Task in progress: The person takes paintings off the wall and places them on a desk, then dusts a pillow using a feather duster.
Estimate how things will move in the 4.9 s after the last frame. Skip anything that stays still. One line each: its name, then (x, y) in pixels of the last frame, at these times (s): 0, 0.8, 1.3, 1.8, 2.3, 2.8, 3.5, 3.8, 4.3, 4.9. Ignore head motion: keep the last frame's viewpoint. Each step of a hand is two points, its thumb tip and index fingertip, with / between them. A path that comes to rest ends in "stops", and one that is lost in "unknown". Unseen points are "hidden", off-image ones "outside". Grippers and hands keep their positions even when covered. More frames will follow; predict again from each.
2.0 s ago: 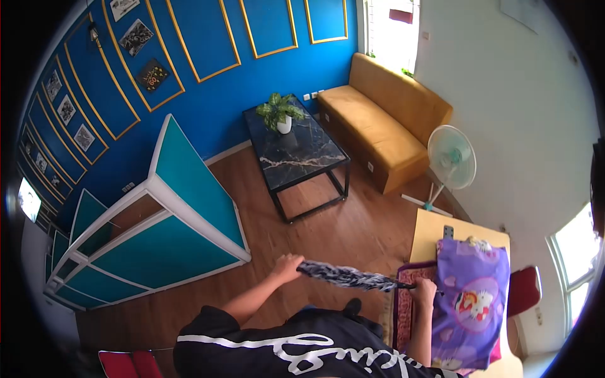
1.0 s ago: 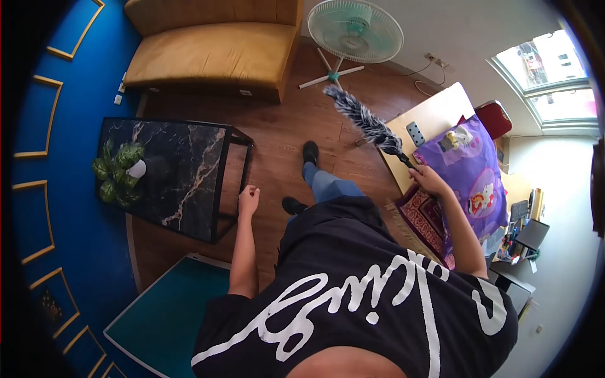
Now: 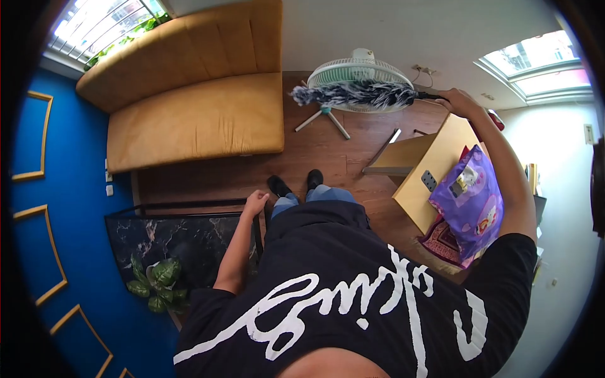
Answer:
black and white feather duster: (371, 94) (405, 127) (256, 185) (224, 212) (176, 144) (125, 114) (88, 144) (83, 145) (80, 140) (76, 131)
left hand: (268, 195)/(264, 195) (327, 148)/(318, 148) (260, 178)/(270, 167) (214, 208)/(221, 195) (186, 165)/(194, 158) (147, 177)/(154, 176) unknown
right hand: (440, 99)/(442, 97) (436, 131)/(438, 130) (341, 179)/(343, 175) (285, 170)/(285, 167) (218, 112)/(222, 113) (141, 94)/(150, 94) (89, 130)/(91, 128) (82, 133)/(85, 130) (80, 131)/(82, 129) (79, 123)/(81, 123)

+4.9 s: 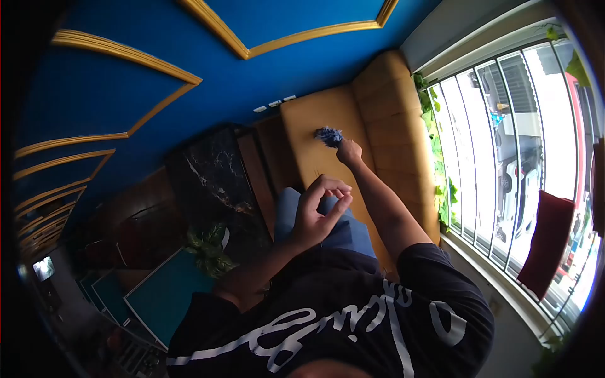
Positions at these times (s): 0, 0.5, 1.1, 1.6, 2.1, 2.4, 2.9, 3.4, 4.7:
black and white feather duster: (331, 137) (280, 157) (157, 171) hidden hidden hidden hidden hidden (252, 318)
left hand: (346, 202)/(342, 192) (287, 168)/(267, 138) (160, 168)/(159, 169) unknown
right hand: (342, 148)/(341, 148) (316, 143)/(322, 141) (88, 68)/(81, 72) unknown

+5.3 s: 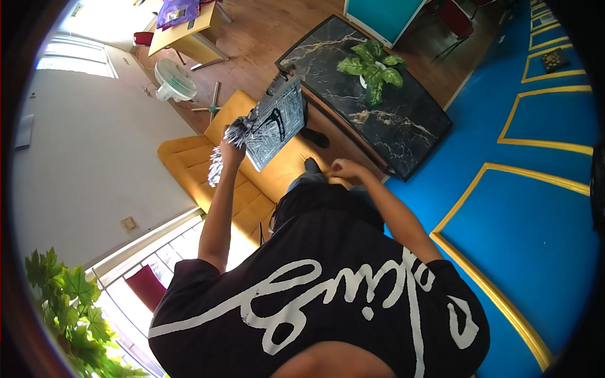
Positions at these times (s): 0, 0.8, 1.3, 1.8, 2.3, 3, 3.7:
black and white feather duster: (238, 132) (230, 139) (253, 135) (264, 131) (270, 136) (259, 140) (244, 156)
gray square painting with maze pattern: (275, 123) (259, 108) (272, 94) (290, 83) (281, 92) (256, 96) (226, 117)
left hand: (241, 136)/(244, 127) (236, 137)/(234, 131) (256, 126)/(248, 125) (274, 123)/(265, 123) (278, 129)/(271, 130) (264, 134)/(259, 133) (246, 150)/(242, 150)
right hand: (327, 178)/(332, 173) (330, 142)/(330, 141) (329, 113)/(326, 112) (327, 81)/(321, 85) (314, 77)/(310, 83) (279, 73)/(281, 76) (235, 84)/(240, 92)

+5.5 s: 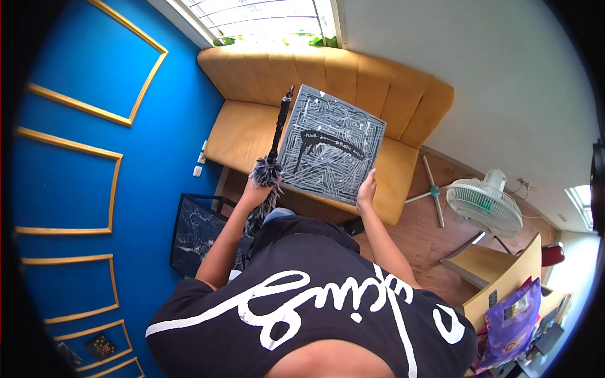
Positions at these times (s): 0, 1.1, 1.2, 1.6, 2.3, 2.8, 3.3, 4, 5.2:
black and white feather duster: (268, 173) (263, 132) (268, 134) (304, 149) (373, 242) (433, 325) outside outside outside
gray square painting with maze pattern: (330, 146) (329, 154) (333, 154) (352, 180) (367, 292) (419, 328) (394, 373) outside hidden
left hand: (279, 179)/(274, 168) (262, 144)/(271, 138) (267, 146)/(275, 141) (301, 154)/(310, 159) (364, 237)/(371, 253) (424, 325)/(424, 336) outside outside outside
right hand: (374, 169)/(368, 169) (350, 202)/(346, 198) (354, 201)/(347, 196) (351, 207)/(340, 195) (347, 277)/(341, 273) (399, 330)/(408, 314) (379, 370)/(393, 361) outside unknown

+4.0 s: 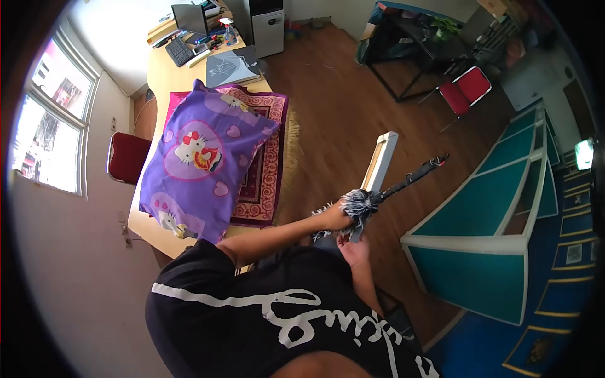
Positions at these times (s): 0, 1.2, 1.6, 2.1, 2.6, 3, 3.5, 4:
black and white feather duster: (359, 203) (278, 62) (267, 75) (301, 86) (338, 103) (392, 141) (343, 166) (208, 94)
gray square painting with maze pattern: (373, 184) (283, 32) (238, 60) (228, 70) stops
left hand: (362, 213)/(372, 210) (283, 61)/(281, 56) (270, 74)/(266, 68) (303, 84)/(297, 80) (338, 98)/(332, 99) (384, 133)/(381, 137) (365, 157)/(359, 166) (256, 203)/(259, 202)
right hand: (362, 230)/(350, 226) (310, 36)/(306, 38) (263, 50)/(263, 54) (249, 61)/(250, 65) (290, 82)/(297, 88) (380, 110)/(376, 113) (330, 121)/(322, 123) (240, 111)/(241, 112)

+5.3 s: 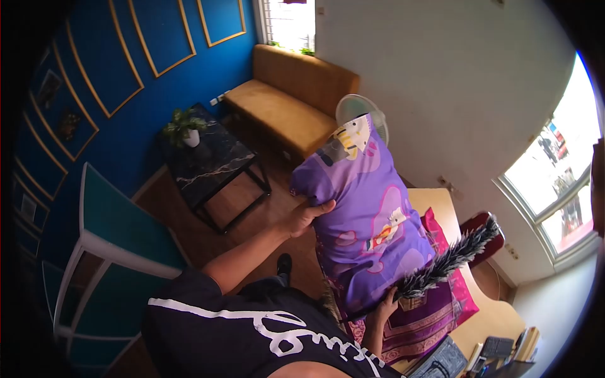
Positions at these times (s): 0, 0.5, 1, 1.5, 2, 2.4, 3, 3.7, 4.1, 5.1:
black and white feather duster: (437, 270) (288, 207) (211, 146) (243, 144) (229, 120) (233, 118) (203, 115) (200, 115) (220, 158) (220, 159)
purple Hello Kitty pillow: (367, 217) (238, 245) (193, 206) (205, 169) stops
left hand: (333, 202)/(339, 191) (180, 223)/(190, 221) (139, 194)/(147, 191) (176, 208)/(178, 214) (180, 192)/(180, 196) (189, 180)/(185, 169) unknown
right hand: (394, 289)/(388, 287) (281, 244)/(277, 250) (211, 167)/(210, 174) (242, 162)/(245, 168) (226, 137)/(225, 145) (216, 142)/(216, 151) (207, 122)/(205, 131) (199, 127)/(199, 136) (211, 189)/(211, 192) (211, 187)/(210, 193)

